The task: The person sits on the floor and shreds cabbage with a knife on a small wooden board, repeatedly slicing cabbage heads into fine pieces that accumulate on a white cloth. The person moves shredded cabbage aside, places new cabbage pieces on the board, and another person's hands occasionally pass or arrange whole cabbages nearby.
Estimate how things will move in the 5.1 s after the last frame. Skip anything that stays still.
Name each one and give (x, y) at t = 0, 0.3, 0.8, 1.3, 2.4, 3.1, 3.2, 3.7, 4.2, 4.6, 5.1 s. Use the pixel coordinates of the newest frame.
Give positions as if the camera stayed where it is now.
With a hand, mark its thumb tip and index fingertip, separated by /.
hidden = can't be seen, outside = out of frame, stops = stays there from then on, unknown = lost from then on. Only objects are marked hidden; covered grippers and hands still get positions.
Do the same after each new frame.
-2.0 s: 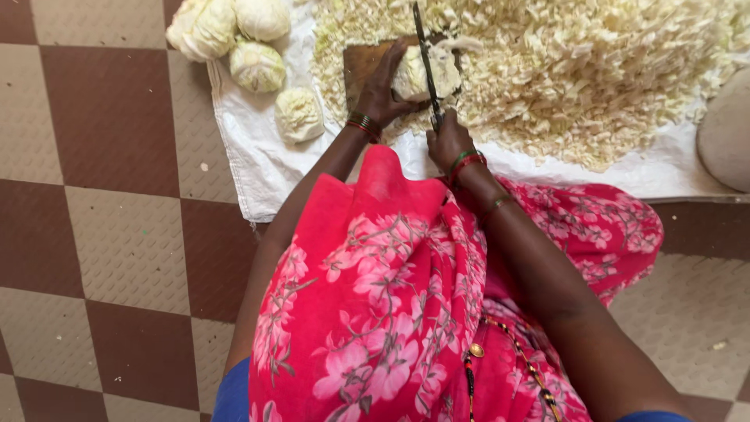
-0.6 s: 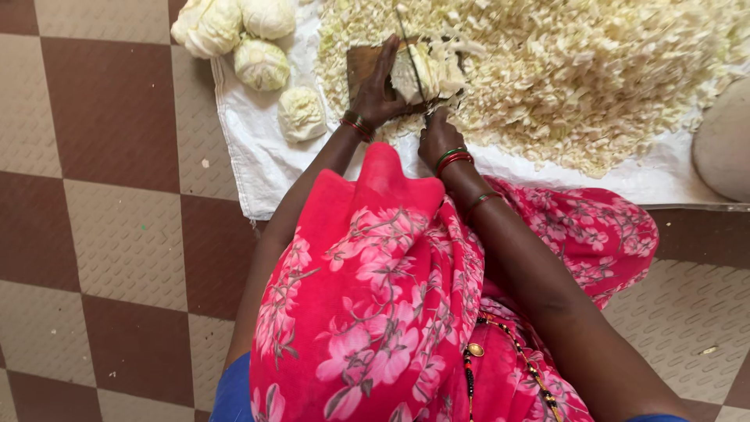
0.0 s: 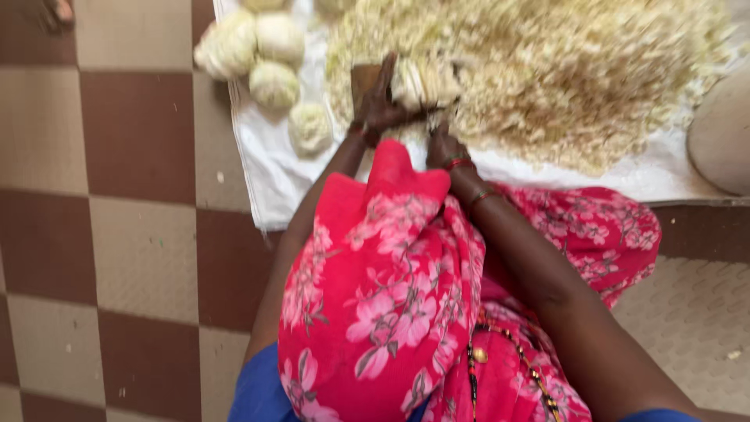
long knife with black handle: (424, 82) (421, 81) (405, 87) (437, 82) (460, 71) (441, 80) (435, 71) (438, 77) (433, 85) (435, 84) (446, 59)
pale cut cabbage: (421, 82) (422, 84) (419, 88) (411, 90) (411, 97) (419, 93) stops
left hand: (421, 109)/(398, 34) (421, 116)/(392, 36) (426, 118)/(379, 36) (398, 122)/(390, 52) (418, 130)/(405, 69) (433, 126)/(416, 62) (433, 123)/(417, 59) stops
right hand: (429, 148)/(448, 120) (429, 147)/(446, 133) (426, 146)/(435, 125) (458, 146)/(470, 140) (464, 127)/(481, 120) (449, 134)/(466, 117) (447, 114)/(462, 101) (447, 130)/(460, 113) (444, 135)/(459, 120) (446, 140)/(464, 120) (454, 123)/(468, 115)

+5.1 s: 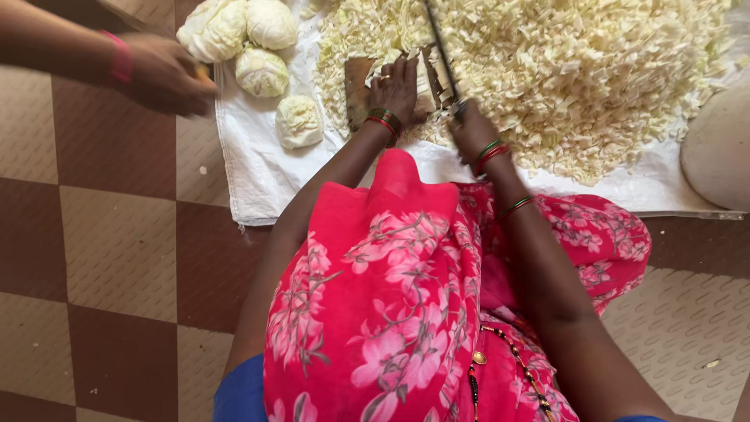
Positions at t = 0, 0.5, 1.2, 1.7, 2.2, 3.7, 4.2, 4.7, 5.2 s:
long knife with black handle: (443, 56) (422, 76) (420, 68) (418, 86) (421, 85) (414, 98) (415, 100) (432, 70) (449, 69)
left hand: (427, 120)/(416, 50) (425, 125)/(410, 61) (426, 117)/(413, 60) (416, 121)/(404, 67) (284, 73)/(305, 86) (410, 102)/(387, 52) (409, 111)/(392, 61) (256, 117)/(251, 115) (402, 107)/(405, 103)
right hand: (448, 123)/(462, 116) (435, 142)/(452, 129) (434, 124)/(447, 114) (432, 146)/(448, 134) (435, 139)/(452, 116) (425, 152)/(442, 133) (438, 152)/(450, 140) (455, 132)/(467, 121) (467, 130)/(479, 116)

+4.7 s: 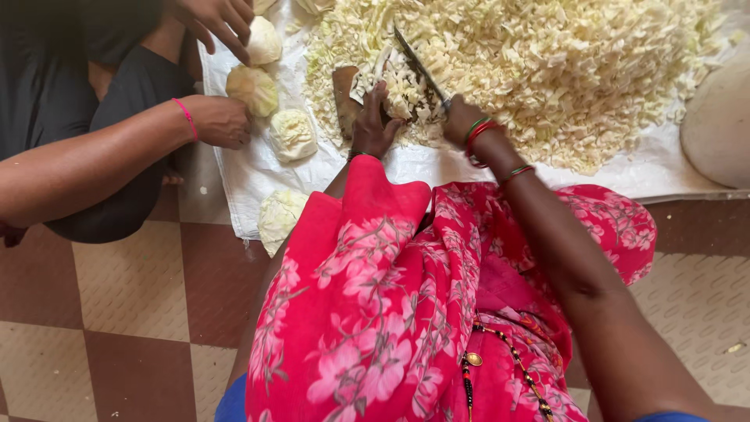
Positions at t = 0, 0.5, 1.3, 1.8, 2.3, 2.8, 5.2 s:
long knife with black handle: (422, 70) (439, 68) (403, 90) (403, 92) (413, 83) (436, 65) (411, 87)
left hand: (251, 132)/(245, 130) (394, 111)/(396, 106) (404, 107)/(385, 69) (244, 107)/(259, 109) (372, 110)/(368, 88) (425, 104)/(421, 65) (399, 95)/(389, 59)
right hand: (450, 130)/(461, 119) (462, 128)/(473, 112) (429, 147)/(439, 132) (424, 145)/(435, 130) (439, 139)/(452, 118) (442, 133)/(458, 126) (435, 144)/(445, 133)

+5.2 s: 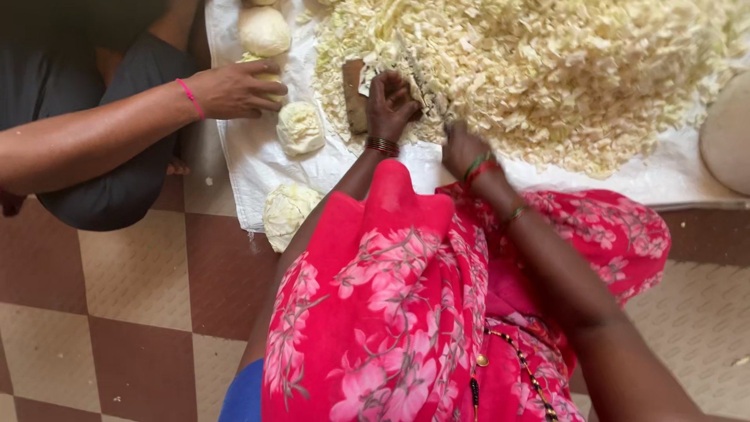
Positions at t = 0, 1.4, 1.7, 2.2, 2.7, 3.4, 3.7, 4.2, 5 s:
long knife with black handle: (423, 82) (418, 75) (406, 88) (411, 81) (405, 78) (395, 84) (390, 94) (409, 64) (411, 74)
pale cut cabbage: (408, 87) (383, 105) (385, 107) (400, 98) (397, 100) (395, 97) (392, 99) (399, 92) (403, 83)
left hand: (411, 90)/(402, 53) (378, 113)/(375, 93) (394, 132)/(371, 87) (398, 106)/(394, 87) (385, 113)/(382, 79) (278, 52)/(311, 56) (246, 40)/(285, 56) (371, 83)/(367, 47) (397, 89)/(382, 74)
right hand: (445, 141)/(455, 130) (437, 140)/(455, 131) (432, 147)/(446, 135) (434, 149)/(450, 137) (426, 147)/(438, 135) (426, 141)/(435, 127) (429, 138)/(435, 125) (439, 126)/(447, 114) (438, 139)/(449, 125)

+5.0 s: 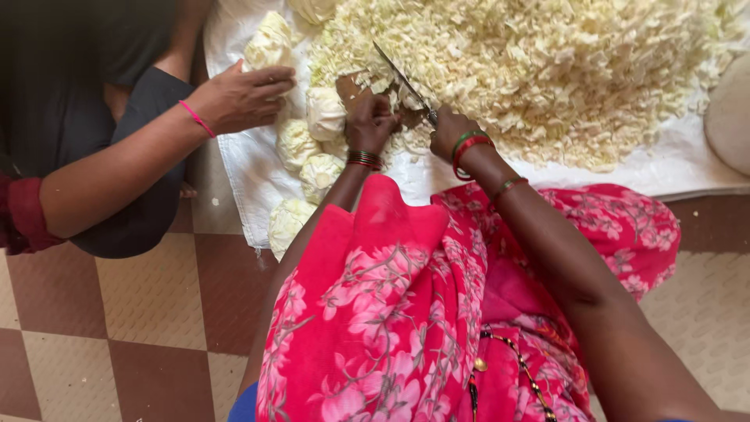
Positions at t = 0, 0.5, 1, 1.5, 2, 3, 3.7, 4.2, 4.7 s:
long knife with black handle: (405, 82) (431, 84) (401, 96) (406, 88) (510, 33) (418, 96) (401, 72) (436, 70) (417, 74)
left hand: (391, 97)/(375, 84) (264, 66)/(301, 78) (392, 107)/(378, 87) (403, 143)/(386, 100) (445, 142)/(480, 109) (427, 123)/(378, 67) (414, 127)/(361, 57) (417, 124)/(368, 60) (419, 123)/(370, 58)
right hand: (437, 143)/(447, 129) (460, 138)/(467, 123) (440, 142)/(444, 133) (442, 134)/(445, 125) (499, 76)/(516, 69) (448, 142)/(458, 129) (434, 124)/(443, 113) (466, 119)/(478, 102) (453, 126)/(460, 121)

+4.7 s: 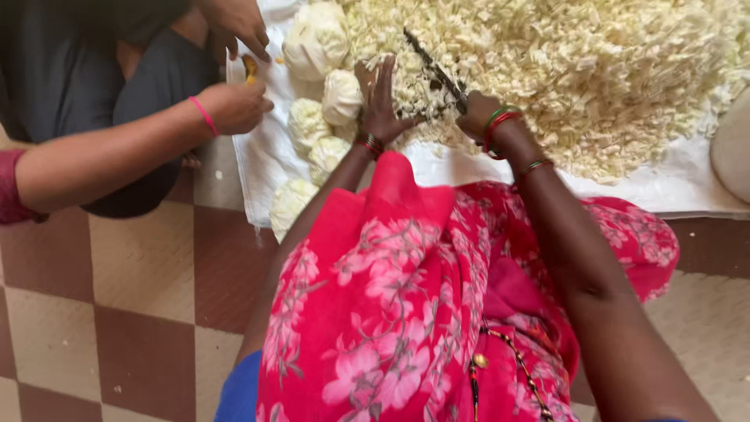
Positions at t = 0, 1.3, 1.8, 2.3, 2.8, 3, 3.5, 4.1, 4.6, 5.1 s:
long knife with black handle: (435, 70) (509, 47) (472, 58) (457, 65) (458, 64) (454, 67) (447, 77) (425, 97) (407, 80) (449, 65)
left hand: (432, 120)/(392, 49) (467, 74)/(470, 39) (410, 104)/(395, 67) (414, 56)/(403, 34) (436, 104)/(429, 74) (435, 102)/(431, 87) (436, 105)/(429, 82) (397, 105)/(384, 63) (397, 130)/(377, 80) (401, 122)/(372, 66)
right hand: (465, 126)/(472, 122) (503, 101)/(522, 96) (479, 117)/(497, 112) (467, 126)/(486, 116) (466, 124)/(485, 115) (468, 132)/(484, 123) (461, 140)/(475, 130) (447, 142)/(461, 124) (436, 145)/(442, 131) (458, 131)/(468, 127)

